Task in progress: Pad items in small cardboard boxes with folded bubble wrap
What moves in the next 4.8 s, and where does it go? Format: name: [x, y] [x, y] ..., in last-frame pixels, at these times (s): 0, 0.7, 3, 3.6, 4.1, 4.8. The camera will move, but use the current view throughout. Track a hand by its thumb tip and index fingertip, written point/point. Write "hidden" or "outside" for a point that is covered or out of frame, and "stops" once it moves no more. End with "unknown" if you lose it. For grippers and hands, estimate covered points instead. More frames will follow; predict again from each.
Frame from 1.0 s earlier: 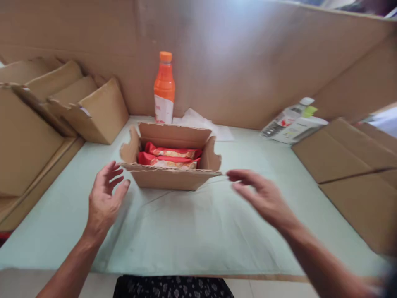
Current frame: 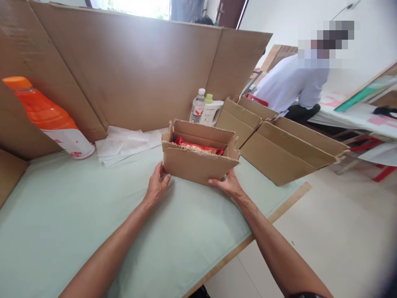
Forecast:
cardboard box with red snack packs: [200, 155] [223, 130] [208, 127] stops
cardboard box with white and purple packs: [9, 172] hidden outside outside [63, 168] [58, 165]
left hand: [170, 173]/[167, 162] [168, 177]/[168, 168] outside outside [44, 203]/[29, 197] [43, 208]/[18, 200]
right hand: [208, 178]/[218, 155] [222, 144]/[248, 134] unknown

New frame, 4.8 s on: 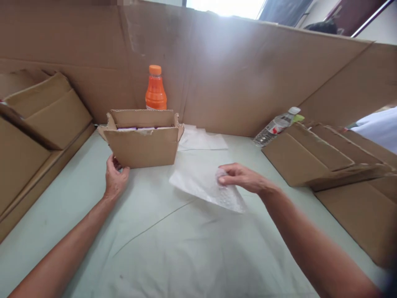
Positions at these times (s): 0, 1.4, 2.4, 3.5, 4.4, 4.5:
cardboard box with white and purple packs: [143, 139] [152, 132] stops
bubble wrap strip: [206, 186] [201, 204] [151, 202] [144, 219] [190, 211] [196, 213]
left hand: [129, 167]/[117, 154] [166, 190]/[167, 190] [137, 223]/[139, 199] [134, 230]/[140, 211] [147, 131]/[152, 129] [147, 136]/[152, 137]
right hand: [216, 179]/[220, 182] [220, 203]/[222, 205] [169, 208]/[166, 206] [154, 222]/[146, 219] [201, 208]/[192, 199] [206, 208]/[198, 199]

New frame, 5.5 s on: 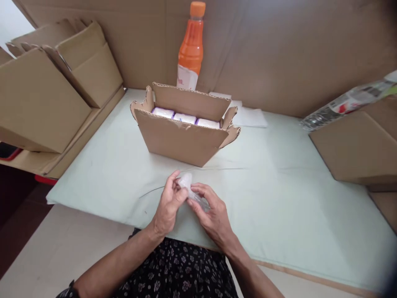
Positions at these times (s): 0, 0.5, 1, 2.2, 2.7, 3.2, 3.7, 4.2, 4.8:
bubble wrap strip: [191, 189] [193, 189] [213, 196] [193, 189] [199, 186] [197, 187] [197, 187] [211, 191] [195, 190]
left hand: [184, 186]/[179, 173] [164, 183]/[152, 157] [164, 189]/[164, 193] [162, 166]/[160, 157] [170, 178]/[179, 173] [154, 136]/[148, 119] [160, 159]/[158, 149] [169, 177]/[170, 170] [182, 182]/[184, 167]
right hand: [190, 201]/[189, 190] [219, 185]/[213, 186] [263, 188]/[261, 188] [218, 169]/[218, 160] [206, 190]/[201, 179] [236, 169]/[235, 157] [228, 163]/[226, 154] [248, 187]/[250, 178] [205, 186]/[201, 177]

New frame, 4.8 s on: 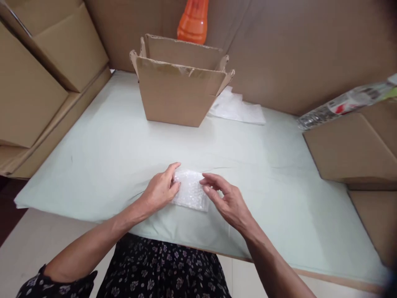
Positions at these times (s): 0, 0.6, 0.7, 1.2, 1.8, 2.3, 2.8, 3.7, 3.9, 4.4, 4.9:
cardboard box with white and purple packs: [179, 84] [179, 84] [179, 84] [179, 84] [179, 84] [179, 84] [179, 84] [307, 204] [386, 254] [393, 240] [354, 217]
bubble wrap strip: [190, 190] [194, 188] [211, 194] [210, 187] [188, 53] [184, 71] [187, 64] [333, 202] outside outside hidden
left hand: [177, 182]/[179, 165] [220, 210]/[219, 176] [221, 218]/[230, 189] [173, 173]/[173, 164] [143, 26]/[148, 39] [154, 57]/[153, 65] [125, 44]/[117, 29] [256, 193]/[261, 182] [318, 212]/[332, 187] [346, 247]/[359, 221] [225, 186]/[233, 177]
right hand: [202, 186]/[198, 176] [238, 188]/[225, 183] [265, 187]/[242, 181] [240, 189]/[233, 175] [225, 50]/[216, 51] [217, 74]/[222, 74] [251, 57]/[243, 74] [337, 243]/[332, 248] [392, 289]/[395, 292] [387, 271]/outside [308, 224]/[299, 215]

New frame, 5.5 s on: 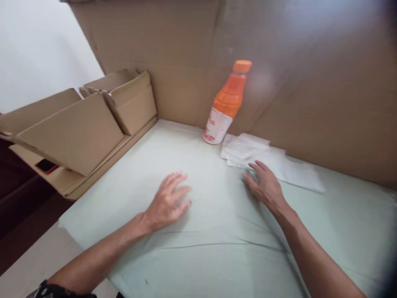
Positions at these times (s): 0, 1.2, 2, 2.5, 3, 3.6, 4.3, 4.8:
cardboard box with snack pouches: [127, 101] [193, 186] [194, 141] [194, 137] [195, 138] [198, 143] stops
bubble wrap strip: hidden hidden hidden hidden [279, 169] [254, 247] [243, 246] [243, 246]
bubble wrap strip: hidden hidden hidden hidden hidden [278, 168] [286, 156] [300, 258]
left hand: [184, 196]/[189, 186] [142, 217]/[142, 198] [178, 164]/[170, 154] [178, 163]/[171, 154] [174, 163]/[168, 152] [169, 176]/[157, 157] [170, 188]/[169, 173] [248, 256]/[228, 189]
right hand: [244, 174]/[245, 165] [259, 205]/[253, 195] [216, 176]/[219, 158] [226, 177]/[226, 162] [271, 174]/[263, 170] [245, 224]/[235, 214] [336, 147]/[319, 145] [325, 202]/[310, 203]

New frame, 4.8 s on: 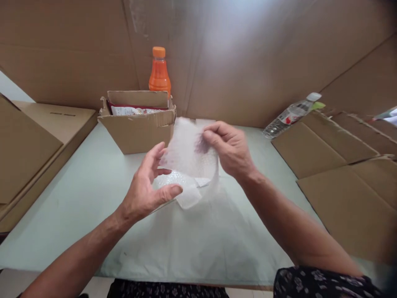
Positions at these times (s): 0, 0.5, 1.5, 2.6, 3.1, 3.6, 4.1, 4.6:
bubble wrap strip: [174, 184] [174, 184] [193, 173] [167, 206] [164, 208] [165, 205] [167, 205] [176, 211]
bubble wrap strip: [192, 159] [162, 194] [168, 210] stops
left hand: [178, 178]/[165, 146] [118, 181]/[114, 181] [158, 164]/[154, 165] [119, 203]/[123, 192] [117, 204]/[114, 197] [117, 200]/[114, 194] [119, 200]/[118, 195] [148, 203]/[153, 186]
right hand: [204, 129]/[203, 135] [215, 188]/[212, 193] [221, 164]/[219, 159] [217, 204]/[217, 205] [210, 191]/[213, 193] [218, 193]/[215, 195] [215, 196]/[216, 198] [217, 217]/[218, 219]

